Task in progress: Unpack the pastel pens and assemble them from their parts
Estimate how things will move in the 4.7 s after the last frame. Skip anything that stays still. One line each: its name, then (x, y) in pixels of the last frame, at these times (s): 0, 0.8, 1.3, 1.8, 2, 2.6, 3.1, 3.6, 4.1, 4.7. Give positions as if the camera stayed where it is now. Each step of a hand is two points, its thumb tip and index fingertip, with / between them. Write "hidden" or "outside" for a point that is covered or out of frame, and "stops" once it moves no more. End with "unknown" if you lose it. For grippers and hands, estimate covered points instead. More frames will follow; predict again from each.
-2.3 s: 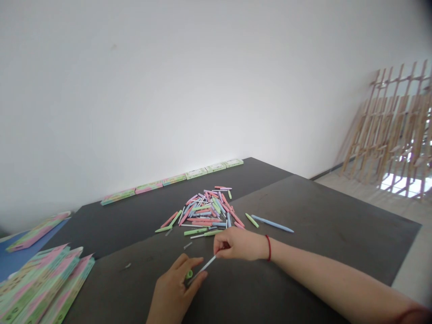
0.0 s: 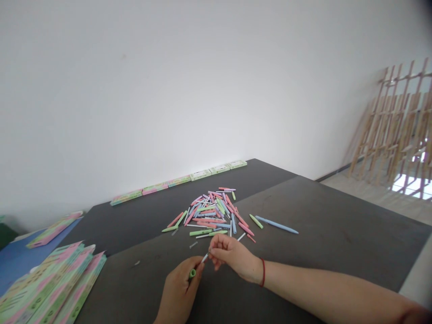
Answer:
left hand: (204, 266)/(209, 260) (203, 266)/(208, 260) (201, 266)/(201, 256) (196, 263)/(196, 255) (195, 263)/(196, 255) (196, 265)/(197, 254) (195, 265)/(196, 252) (200, 266)/(202, 261) (199, 268)/(202, 274) (199, 266)/(201, 269)
right hand: (209, 251)/(212, 250) (208, 258)/(209, 251) (207, 254)/(208, 251) (213, 241)/(215, 241) (213, 241)/(215, 240) (209, 254)/(209, 251) (209, 253)/(209, 251) (210, 256)/(210, 254) (206, 257)/(208, 255) (255, 221)/(255, 220)

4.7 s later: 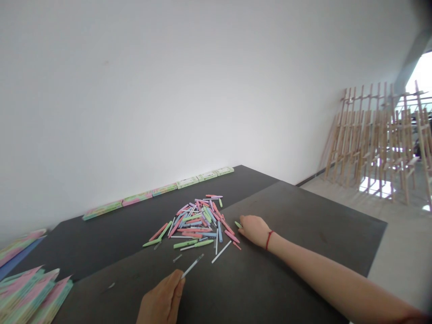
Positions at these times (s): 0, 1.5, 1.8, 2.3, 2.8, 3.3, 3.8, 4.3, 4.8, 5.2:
white pen refill: (190, 268) (192, 271) (192, 270) (192, 272) (194, 271) (192, 278) stops
green tapered pen front barrel: (239, 226) (217, 244) (217, 245) (215, 251) (216, 253) (216, 262) (215, 264) (214, 268) stops
left hand: (184, 282)/(186, 285) (184, 282)/(184, 292) (183, 281)/(184, 290) (183, 283)/(185, 289) (179, 287)/(185, 279) (177, 287)/(183, 280) (180, 289)/(181, 299) stops
right hand: (242, 229)/(242, 227) (216, 243)/(218, 246) (215, 247)/(217, 246) (214, 254)/(216, 252) (218, 257)/(215, 255) (219, 266)/(217, 267) (217, 266)/(217, 268) (217, 267)/(218, 272) stops

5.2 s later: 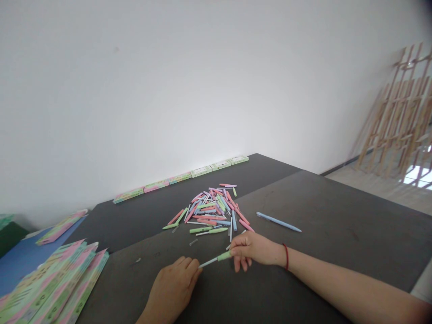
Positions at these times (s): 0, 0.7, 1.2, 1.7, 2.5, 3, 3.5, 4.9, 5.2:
white pen refill: (209, 263) (209, 265) (210, 270) (209, 270) (204, 260) (204, 260) (202, 257) (183, 240) (185, 241)
green tapered pen front barrel: (227, 256) (227, 257) (225, 264) (223, 264) (249, 239) (250, 248) (228, 240) (223, 269) (223, 269)
left hand: (198, 268)/(196, 277) (199, 270)/(197, 280) (204, 274)/(203, 282) (203, 271)/(202, 280) (197, 265)/(195, 277) (197, 267)/(195, 278) (192, 263)/(194, 264) (179, 249)/(181, 261) (182, 251)/(183, 263)
right hand: (229, 254)/(233, 260) (231, 259)/(233, 262) (230, 269)/(232, 273) (228, 266)/(229, 264) (250, 239)/(243, 240) (251, 244)/(240, 245) (232, 240)/(225, 239) (194, 260)/(195, 261) (201, 251)/(201, 249)

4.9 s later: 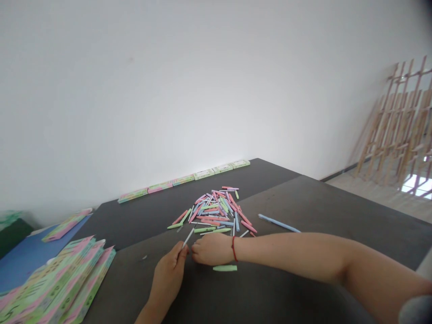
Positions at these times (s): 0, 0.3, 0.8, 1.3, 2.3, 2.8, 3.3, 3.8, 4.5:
white pen refill: (188, 238) (190, 240) (198, 249) (198, 249) (205, 253) (207, 252) (204, 251) (206, 252) (204, 249)
green tapered pen front barrel: (225, 268) (225, 268) hidden hidden hidden hidden (228, 246) (223, 237) (264, 283)
small metal pen spring: hidden hidden hidden (206, 240) (214, 245) (216, 243) (214, 242) stops
left hand: (184, 247)/(185, 259) (186, 249)/(188, 261) (194, 256)/(193, 269) (194, 258)/(195, 270) (197, 260)/(198, 269) stops
right hand: (197, 259)/(198, 260) (205, 250)/(205, 248) (216, 231)/(218, 234) outside (215, 242)/(218, 242) (218, 249)/(214, 239) (233, 248)/(232, 245) (225, 234)/(225, 233) (268, 283)/(267, 281)

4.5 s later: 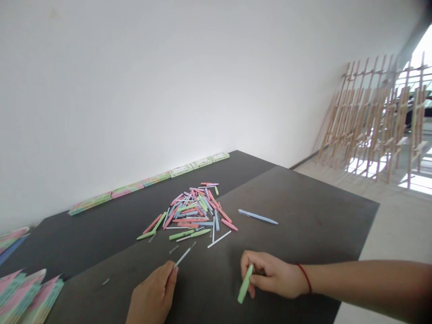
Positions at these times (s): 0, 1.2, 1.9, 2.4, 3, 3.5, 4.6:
white pen refill: (183, 257) (188, 264) (185, 279) (186, 273) hidden hidden hidden
green tapered pen front barrel: (246, 283) (205, 249) (199, 267) (201, 262) (197, 273) (196, 276) (200, 272)
left hand: (176, 270)/(177, 277) (179, 274)/(182, 282) (182, 284)/(185, 277) (178, 281)/(187, 269) (187, 285)/(195, 270) (188, 285)/(196, 274) (188, 284)/(191, 289)
right hand: (250, 285)/(249, 282) (205, 249)/(207, 247) (205, 268)/(206, 266) (208, 263)/(206, 260) (203, 272)/(206, 271) (202, 276)/(207, 273) (205, 281)/(199, 272)

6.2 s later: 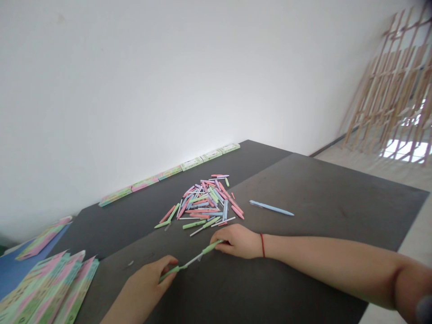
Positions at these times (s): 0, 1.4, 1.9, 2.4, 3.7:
green pen upper barrel: (169, 274) (159, 257) (167, 261) (174, 265) (170, 275)
white pen refill: (194, 260) (200, 224) (186, 244) hidden (176, 251)
green tapered pen front barrel: (212, 247) (213, 231) (205, 243) (181, 249) (196, 250)
left hand: (173, 273)/(179, 272) (161, 259)/(160, 258) unknown
right hand: (218, 248)/(212, 248) (220, 236)/(216, 239) (206, 252)/(203, 245) (182, 256)/(188, 251) (188, 269)/(197, 260)

